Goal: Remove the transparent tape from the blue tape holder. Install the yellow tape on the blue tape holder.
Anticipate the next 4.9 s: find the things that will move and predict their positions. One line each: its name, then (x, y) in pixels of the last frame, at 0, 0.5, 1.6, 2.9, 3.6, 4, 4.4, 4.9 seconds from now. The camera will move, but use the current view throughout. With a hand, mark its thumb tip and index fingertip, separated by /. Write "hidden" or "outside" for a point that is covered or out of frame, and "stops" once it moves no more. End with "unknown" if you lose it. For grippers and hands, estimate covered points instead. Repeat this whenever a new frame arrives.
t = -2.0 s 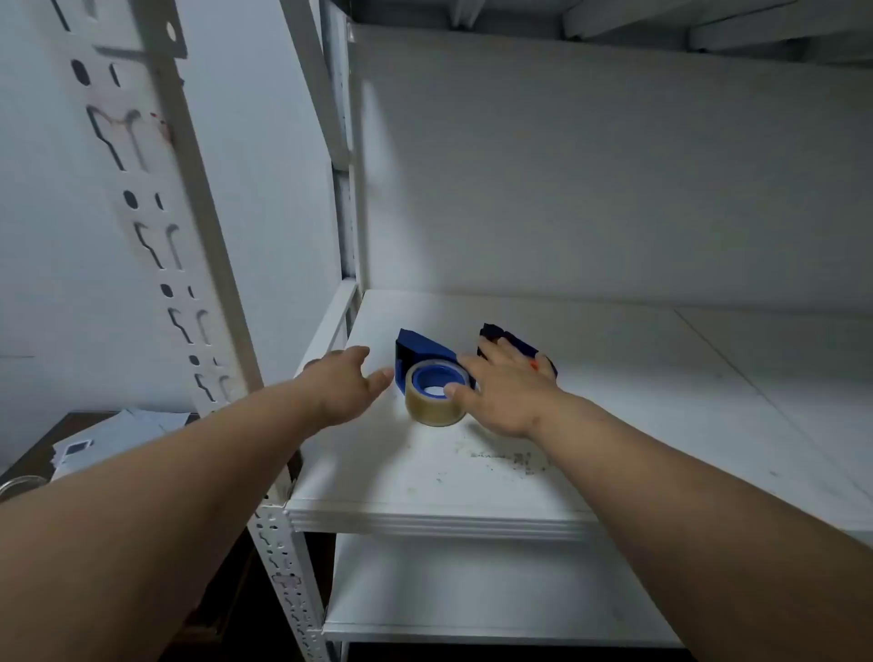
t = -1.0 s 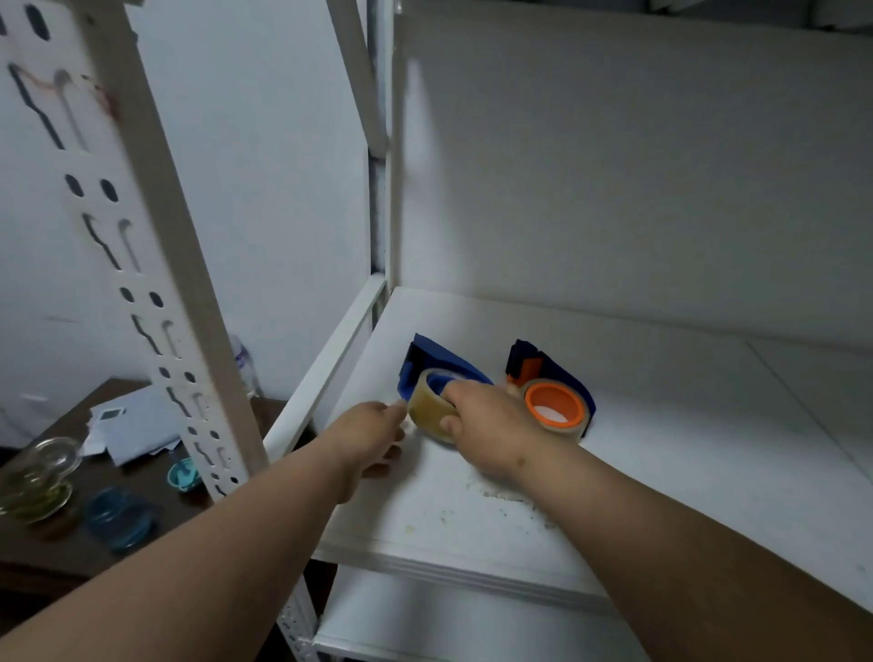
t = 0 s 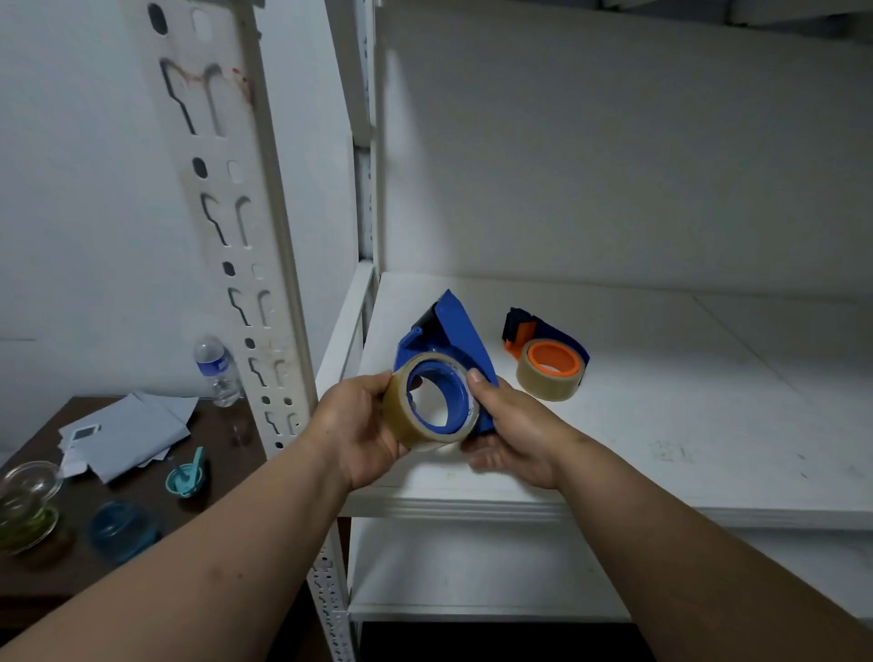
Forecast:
blue tape holder: (445, 355) (486, 349) (409, 348) outside outside outside outside outside
brownish transparent tape roll: (431, 400) (471, 398) (481, 338) (478, 352) stops
left hand: (394, 377)/(422, 377) (449, 373)/(464, 378) (380, 361)/(388, 359) outside outside outside outside outside
right hand: (467, 368)/(452, 383) (523, 339)/(504, 392) (495, 353)/(488, 337) outside outside outside outside outside

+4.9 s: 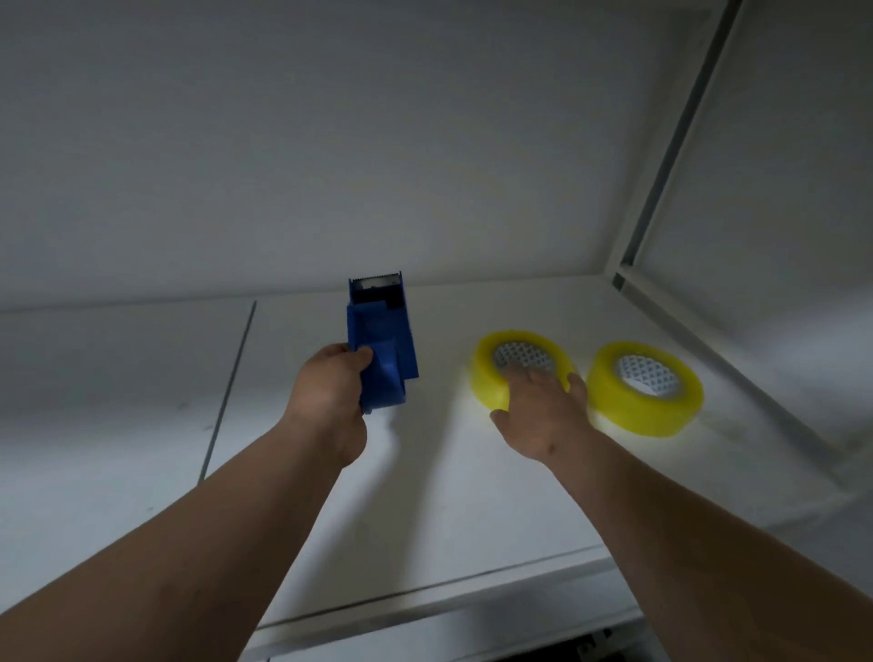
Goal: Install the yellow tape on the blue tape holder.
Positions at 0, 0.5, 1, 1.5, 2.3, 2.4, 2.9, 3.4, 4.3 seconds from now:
blue tape holder: (382, 340) (319, 382) (21, 426) outside outside outside outside outside outside
yellow tape roll: (521, 367) (428, 400) (88, 461) outside outside outside outside outside outside
left hand: (363, 354)/(370, 348) (293, 406)/(301, 389) outside/(25, 429) outside outside outside outside outside outside
right hand: (496, 406)/(509, 361) (429, 403)/(428, 402) (72, 480)/(96, 470) outside outside outside outside outside outside

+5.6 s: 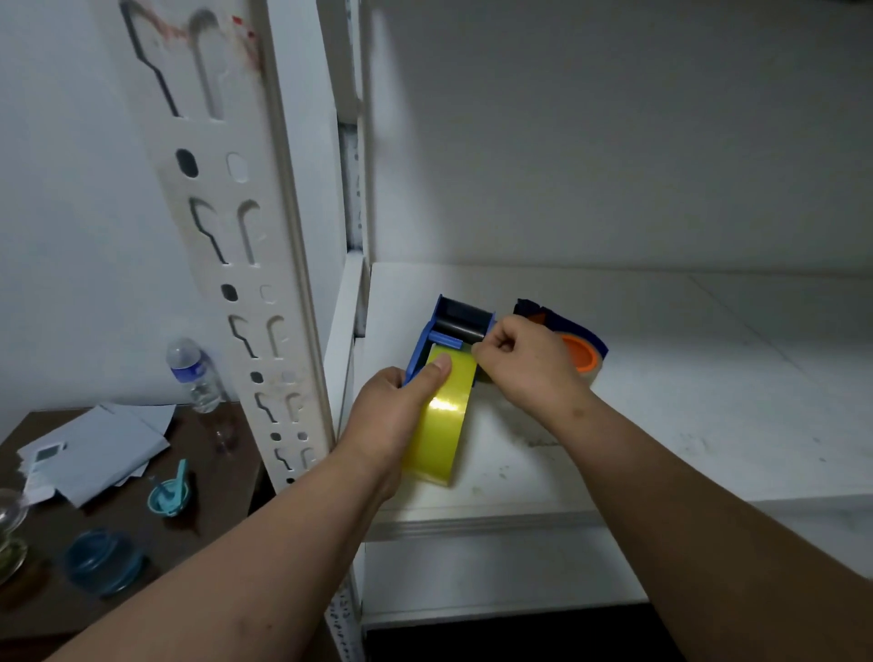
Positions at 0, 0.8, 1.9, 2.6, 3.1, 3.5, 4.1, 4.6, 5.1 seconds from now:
blue tape holder: (450, 334) (451, 336) (449, 333) (477, 332) (469, 340) (460, 345) (451, 366) (472, 353) (464, 350)
yellow tape roll: (441, 415) (440, 418) (443, 416) (465, 412) (470, 424) (456, 434) (447, 462) (477, 440) (477, 427)
left hand: (447, 354)/(429, 383) (433, 381)/(437, 392) (438, 351)/(430, 390) (461, 327)/(457, 375) (491, 374)/(471, 393) (477, 391)/(456, 400) (462, 401)/(460, 417) (484, 353)/(470, 415) (500, 380)/(458, 413)
right hand: (478, 345)/(484, 353) (472, 346)/(487, 352) (483, 334)/(478, 338) (506, 316)/(497, 308) (502, 312)/(499, 317) (490, 287)/(488, 300) (481, 280)/(488, 299) (512, 270)/(519, 285) (507, 257)/(511, 272)

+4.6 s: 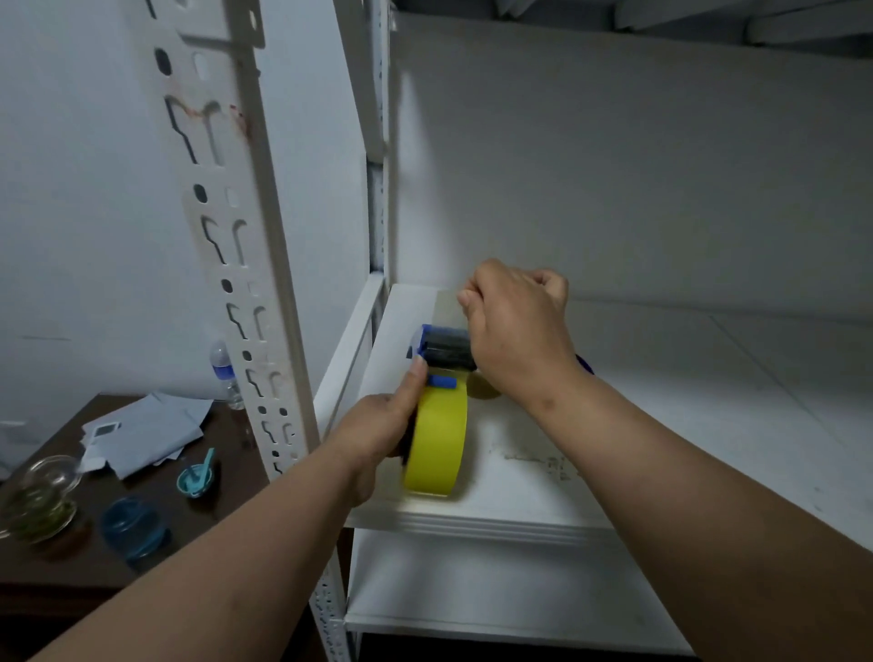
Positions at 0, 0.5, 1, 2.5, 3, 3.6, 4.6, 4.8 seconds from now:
blue tape holder: (439, 359) (433, 357) (439, 365) (444, 367) (461, 375) (450, 379) (449, 413) (439, 408)
yellow tape roll: (436, 437) (438, 427) (444, 434) (443, 433) (454, 439) (446, 446) (443, 467) (436, 465)
left hand: (442, 357)/(439, 418) (458, 384)/(430, 415) (451, 423)/(440, 419) (446, 421)/(442, 410) (454, 445)/(450, 421) (446, 454)/(451, 425) (435, 479)/(447, 440) (431, 477)/(443, 439)
right hand: (473, 288)/(474, 300) (464, 276)/(465, 289) (468, 271)/(469, 284) (479, 240)/(481, 254) (469, 309)/(475, 316) (466, 320)/(459, 325) (430, 374)/(441, 391) (425, 368)/(439, 380)

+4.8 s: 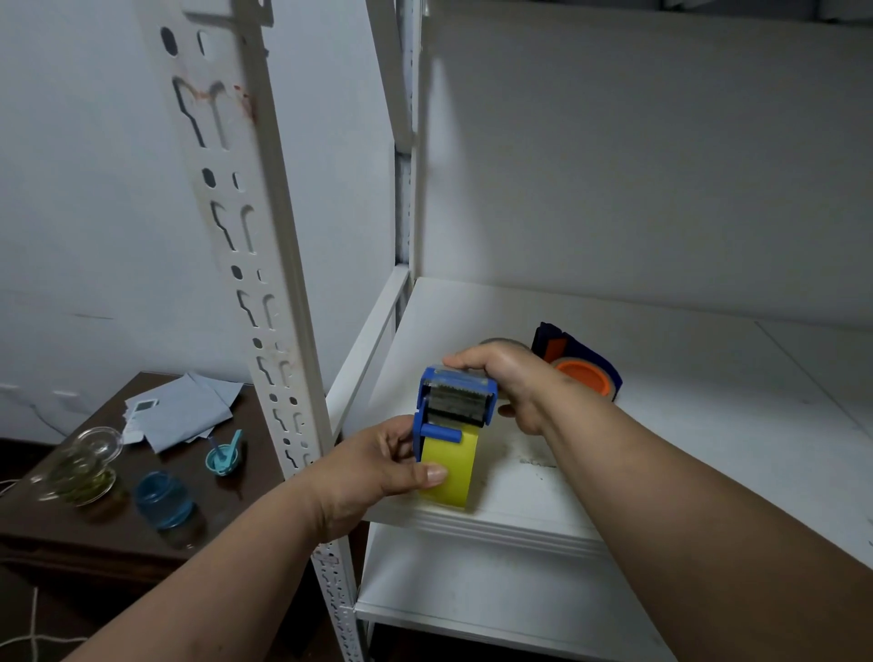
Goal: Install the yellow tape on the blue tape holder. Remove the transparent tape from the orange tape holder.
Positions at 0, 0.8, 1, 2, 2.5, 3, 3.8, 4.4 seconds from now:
blue tape holder: (454, 407) (452, 360) (454, 364) (476, 343) (469, 338) stops
orange and navy tape holder: (577, 364) (577, 364) (577, 364) (585, 291) (652, 321) (758, 352) (662, 343) (672, 320)
brownish transparent tape roll: (582, 381) (582, 381) (582, 381) (620, 351) (629, 343) (677, 375) (617, 375) (652, 357)
yellow tape roll: (447, 464) (452, 432) (450, 426) (461, 373) (447, 365) stops
left hand: (440, 476)/(455, 439) (424, 388)/(447, 393) (401, 367)/(421, 390) (445, 339)/(422, 328) (530, 355)/(521, 346) (580, 367)/(598, 371) (568, 365)/(592, 371) (536, 340)/(535, 341)
right hand: (441, 364)/(454, 378) (484, 368)/(470, 372) (462, 418)/(477, 385) (554, 350)/(556, 348) (602, 366)/(606, 366) (633, 386)/(628, 386) (590, 376)/(604, 391) (642, 378)/(635, 351)

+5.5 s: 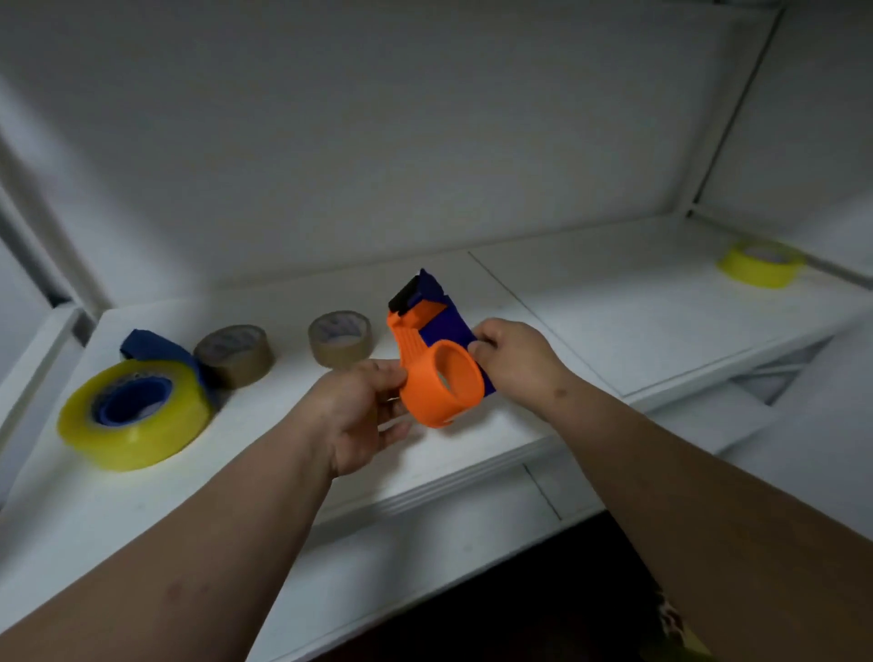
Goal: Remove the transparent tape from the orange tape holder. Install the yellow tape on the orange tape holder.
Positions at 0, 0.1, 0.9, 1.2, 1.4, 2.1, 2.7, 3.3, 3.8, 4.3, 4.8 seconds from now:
orange and navy tape holder: (435, 349) (479, 358) (730, 327) (742, 293) (738, 282) (715, 268) (678, 252) (691, 262) (579, 325) (468, 336) (366, 356)
yellow tape roll: (761, 262) (761, 262) (761, 262) (761, 262) (761, 262) (766, 257) (739, 260) (734, 256) (644, 316) (503, 349) (417, 368)
left hand: (404, 372)/(414, 369) (452, 378)/(461, 381) (729, 342)/(710, 339) (742, 301)/(722, 303) (737, 290)/(719, 291) (717, 274)/(698, 276) (678, 259)/(660, 262) (702, 275)/(680, 276) (590, 326)/(577, 330) (520, 341)/(491, 339) (419, 378)/(402, 361)
right hand: (475, 342)/(468, 355) (517, 348)/(505, 357) (812, 360)/(798, 366) (843, 321)/(826, 326) (828, 307)/(814, 314) (771, 275)/(762, 257) (746, 258)/(747, 252) (777, 275)/(756, 259) (701, 346)/(671, 316) (556, 393)/(526, 357) (436, 375)/(428, 364)

